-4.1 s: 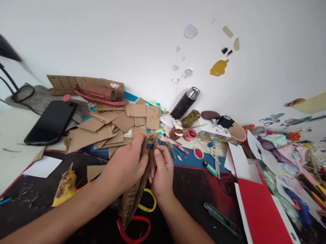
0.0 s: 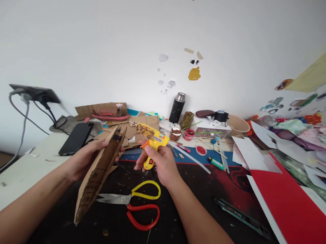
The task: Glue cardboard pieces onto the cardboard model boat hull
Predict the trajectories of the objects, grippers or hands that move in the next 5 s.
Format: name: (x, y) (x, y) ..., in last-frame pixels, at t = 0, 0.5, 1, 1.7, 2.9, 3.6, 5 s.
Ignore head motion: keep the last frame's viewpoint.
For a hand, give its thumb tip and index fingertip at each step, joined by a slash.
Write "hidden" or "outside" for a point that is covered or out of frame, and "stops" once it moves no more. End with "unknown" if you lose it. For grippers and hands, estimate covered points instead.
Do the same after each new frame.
cardboard model boat hull: (100, 174) (106, 173) (111, 173) (118, 174) (121, 170) (121, 174) (107, 173)
yellow hot glue gun: (153, 139) (148, 142) (146, 143) (141, 150) (138, 158) (136, 157) (142, 152)
left hand: (114, 139)/(120, 149) (115, 145)/(121, 147) (117, 150)/(122, 146) (118, 153)/(123, 146) (118, 158)/(125, 150) (116, 164)/(124, 153) (113, 148)/(113, 148)
right hand: (146, 144)/(139, 144) (144, 143)/(138, 151) (142, 143)/(137, 152) (133, 155)/(139, 170) (132, 159)/(133, 166) (132, 158)/(132, 165) (137, 156)/(136, 160)

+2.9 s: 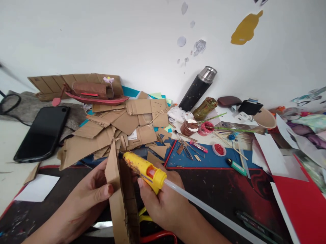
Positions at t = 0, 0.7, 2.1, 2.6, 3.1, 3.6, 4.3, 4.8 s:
cardboard model boat hull: (122, 202) (122, 195) (99, 208) (89, 215) (80, 229) (76, 235) (78, 232) (76, 236)
yellow hot glue gun: (147, 171) (143, 172) (155, 172) (150, 176) (149, 177) (150, 176) stops
left hand: (116, 187)/(126, 159) (114, 186)/(123, 155) (104, 175)/(106, 154) (101, 172)/(105, 156) (103, 176)/(108, 158) (103, 177)/(105, 163) (102, 176)/(107, 160) (102, 177)/(107, 161)
right hand: (138, 179)/(139, 183) (138, 178)/(137, 182) (149, 185)/(146, 186) (147, 188)/(144, 183) (145, 189)/(141, 180) (146, 187)/(143, 182) (146, 187)/(146, 189) (146, 186)/(145, 183)

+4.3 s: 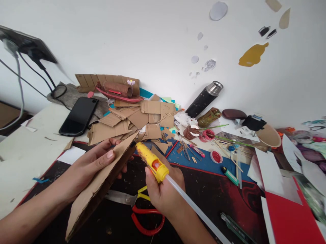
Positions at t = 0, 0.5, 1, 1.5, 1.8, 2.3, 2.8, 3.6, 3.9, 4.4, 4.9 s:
yellow hot glue gun: (152, 162) (153, 162) (154, 162) (155, 161) (155, 161) (156, 159) (157, 159) (158, 159) (159, 159) stops
right hand: (148, 168)/(147, 171) (148, 167)/(147, 167) (149, 167)/(148, 168) (151, 166)/(148, 167) (151, 166)/(148, 167) (152, 165)/(148, 165) (152, 165)/(149, 165) (153, 164)/(150, 164) (154, 164)/(151, 164) (155, 163)/(152, 166) (156, 163)/(154, 169)

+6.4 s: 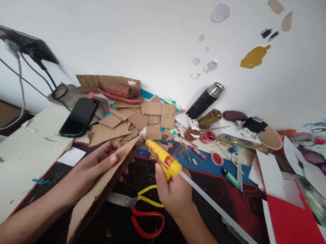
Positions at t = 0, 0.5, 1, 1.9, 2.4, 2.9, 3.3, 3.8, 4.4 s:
cardboard model boat hull: (103, 188) (104, 188) (104, 187) (103, 187) (103, 186) (101, 176) (63, 152) (72, 167) (136, 175)
yellow hot glue gun: (164, 159) (165, 158) (166, 157) (167, 157) (160, 160) (154, 164) (125, 177) (96, 196) (98, 204)
left hand: (120, 155)/(121, 149) (121, 154)/(122, 149) (122, 154)/(122, 149) (122, 152)/(122, 148) (121, 152)/(121, 148) (115, 141)/(115, 141) (48, 113)/(78, 120) (73, 130)/(92, 128) (158, 147)/(149, 136)
right hand: (159, 163)/(156, 168) (159, 163)/(158, 169) (159, 163)/(158, 167) (160, 162)/(157, 166) (156, 165)/(153, 171) (150, 168)/(148, 169) (125, 187)/(128, 172) (95, 209)/(103, 184) (173, 146)/(165, 143)

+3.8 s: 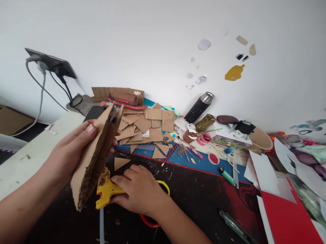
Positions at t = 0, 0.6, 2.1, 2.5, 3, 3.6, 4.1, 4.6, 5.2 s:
cardboard model boat hull: (97, 156) (143, 166) (156, 171) (158, 171) (159, 171) stops
yellow hot glue gun: (106, 190) (99, 198) stops
left hand: (103, 126)/(108, 128) (161, 141)/(153, 136) (163, 146)/(160, 143) (166, 146)/(163, 143) (166, 146)/(163, 144) (166, 147)/(166, 144) stops
right hand: (106, 200)/(113, 179) (172, 144)/(166, 142) (172, 146)/(172, 149) (174, 146)/(172, 149) stops

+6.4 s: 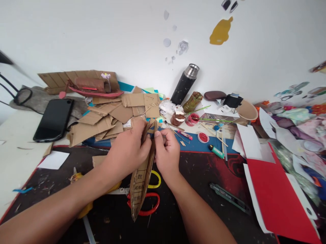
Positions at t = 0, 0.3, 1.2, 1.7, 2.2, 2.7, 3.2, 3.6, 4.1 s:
cardboard model boat hull: (142, 170) (142, 170) (141, 171) (140, 171) (141, 171) (140, 175) stops

